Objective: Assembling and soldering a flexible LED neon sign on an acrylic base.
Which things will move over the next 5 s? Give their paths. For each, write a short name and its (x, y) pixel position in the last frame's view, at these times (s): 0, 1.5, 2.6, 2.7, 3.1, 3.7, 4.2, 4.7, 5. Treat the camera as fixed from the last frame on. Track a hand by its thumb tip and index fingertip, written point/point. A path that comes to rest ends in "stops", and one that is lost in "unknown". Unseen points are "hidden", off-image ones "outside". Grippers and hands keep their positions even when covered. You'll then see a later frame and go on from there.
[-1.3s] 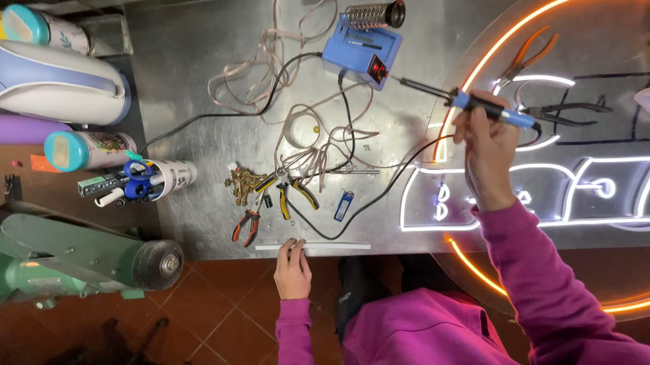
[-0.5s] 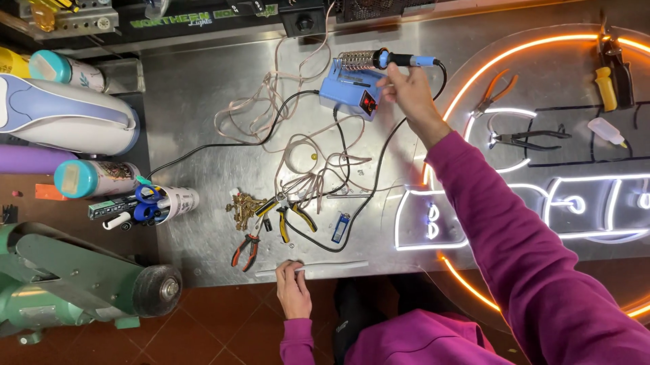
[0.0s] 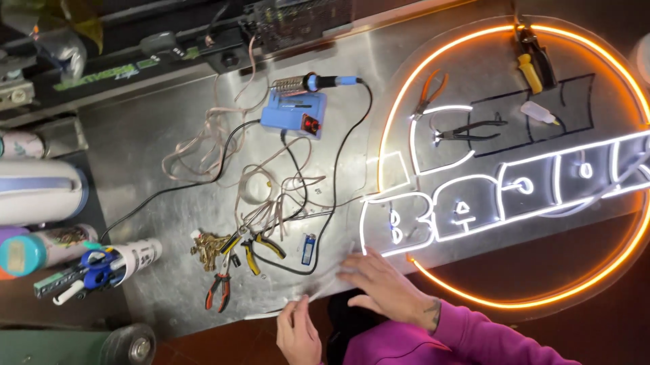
short white LED neon strip: (305, 301) (525, 243) (631, 216) (561, 232) (466, 242) (461, 245) (472, 248) (477, 249) (480, 252)
small translucent glue bottle: (538, 113) (538, 113) (538, 113) (538, 113) (538, 113) (559, 99) (573, 115) (561, 122) (552, 122)
right hand: (347, 304)/(338, 274) (596, 265)/(590, 254) outside outside (606, 151)/(591, 141) (572, 107)/(573, 99) (568, 112)/(567, 110) (559, 125)/(558, 119) (550, 124)/(547, 113)

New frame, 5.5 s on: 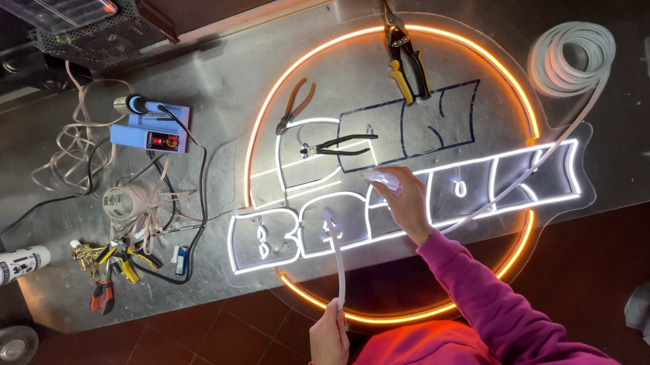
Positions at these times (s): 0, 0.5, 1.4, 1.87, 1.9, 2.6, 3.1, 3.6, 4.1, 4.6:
short white LED neon strip: (341, 272) (340, 273) (341, 273) (345, 273) (345, 273) (359, 271) (367, 270) (370, 269) (362, 271) (378, 263)
small translucent glue bottle: (383, 178) (374, 179) (373, 179) (393, 177) (395, 176) (448, 169) (480, 163) (507, 158) (539, 158) (626, 144)
left hand: (341, 311)/(342, 302) (340, 313)/(340, 302) (341, 312)/(342, 301) (343, 311)/(344, 301) (343, 311)/(345, 301) (357, 309)/(358, 299) (365, 309)/(365, 297) (366, 309)/(368, 295) (358, 304)/(360, 292) (366, 301)/(371, 290)
right hand: (374, 186)/(379, 171) (364, 186)/(369, 171) (366, 186)/(369, 172) (384, 183)/(386, 169) (386, 184)/(388, 169) (434, 176)/(437, 161) (465, 169)/(471, 154) (488, 164)/(498, 151) (548, 155)/(535, 146) (602, 150)/(625, 137)

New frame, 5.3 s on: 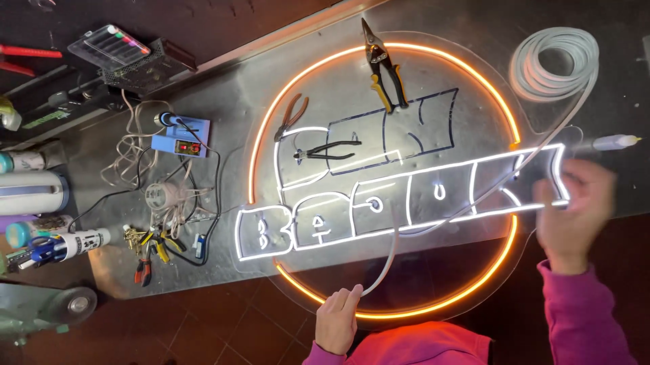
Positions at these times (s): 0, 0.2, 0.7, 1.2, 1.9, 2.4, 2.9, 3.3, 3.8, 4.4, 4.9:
short white LED neon strip: (383, 274) (389, 276) (390, 288) (389, 284) (381, 201) (389, 175) (385, 175) (375, 175) (374, 239) (363, 286) (376, 298)
left hand: (355, 301)/(359, 285) (351, 301)/(358, 282) (347, 309)/(349, 295) (339, 315)/(340, 301) (326, 214)/(326, 209) (336, 190)/(335, 190) (332, 189)/(332, 189) (326, 195)/(327, 194) (376, 243)/(369, 233) (387, 274)/(380, 260) (402, 288)/(397, 282)
right hand: (544, 190)/(568, 163) (424, 271)/(403, 244) (421, 283)/(421, 278) (458, 262)/(432, 247) (446, 192)/(441, 183) (445, 166)/(445, 161) (440, 165)/(440, 159) (425, 178)/(421, 176) (393, 235)/(385, 230) (398, 268)/(395, 256) (418, 276)/(416, 271)

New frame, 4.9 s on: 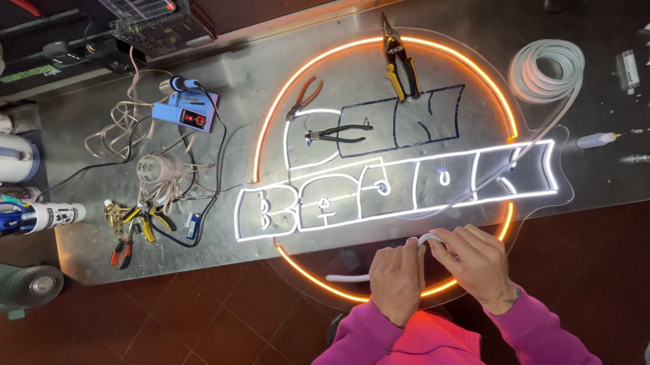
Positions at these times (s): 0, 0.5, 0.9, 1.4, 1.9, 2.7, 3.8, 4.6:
short white LED neon strip: (396, 258) (388, 252) (391, 253) (387, 258) (391, 264) (373, 263) (383, 280) (417, 283)
left hand: (422, 246)/(418, 240) (410, 244)/(404, 229) (414, 249)/(404, 233) (412, 253)/(412, 238) (421, 255)/(412, 237) (339, 274)/(337, 272) (321, 321)/(334, 321) (344, 331)/(349, 329)
right hand: (435, 238)/(434, 232) (441, 250)/(439, 225) (445, 249)/(443, 222) (444, 244)/(443, 233) (438, 254)/(444, 240) (427, 268)/(410, 260) (337, 312)/(321, 298) unknown

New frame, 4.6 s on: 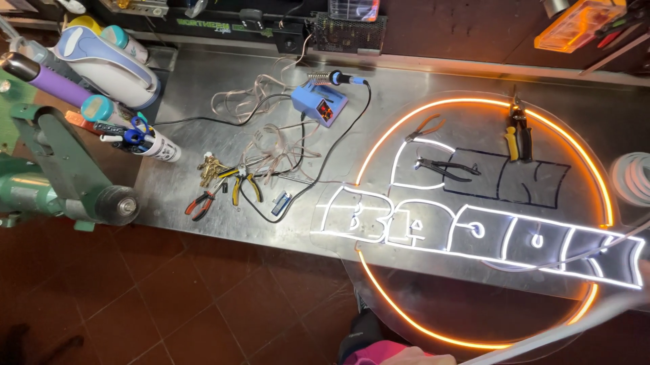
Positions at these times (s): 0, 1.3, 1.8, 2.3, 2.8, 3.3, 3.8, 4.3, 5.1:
short white LED neon strip: (543, 339) (526, 327) (570, 345) (518, 320) (509, 289) (518, 259) (508, 257) (514, 261) (503, 249)

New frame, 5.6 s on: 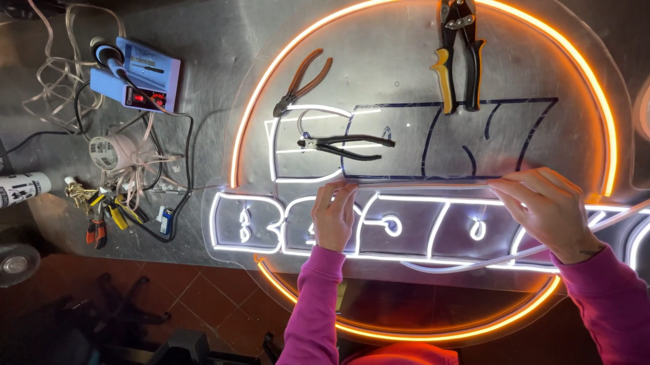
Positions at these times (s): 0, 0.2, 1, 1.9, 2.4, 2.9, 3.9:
left hand: (355, 190)/(356, 186) (352, 188)/(354, 182) (344, 188)/(338, 164) (353, 188)/(362, 170) stops
right hand: (498, 187)/(494, 180) (499, 187)/(493, 180) (500, 186)/(495, 181) (500, 187)/(507, 179) (506, 182)/(516, 176) (508, 183)/(508, 179) (509, 183)/(504, 182)

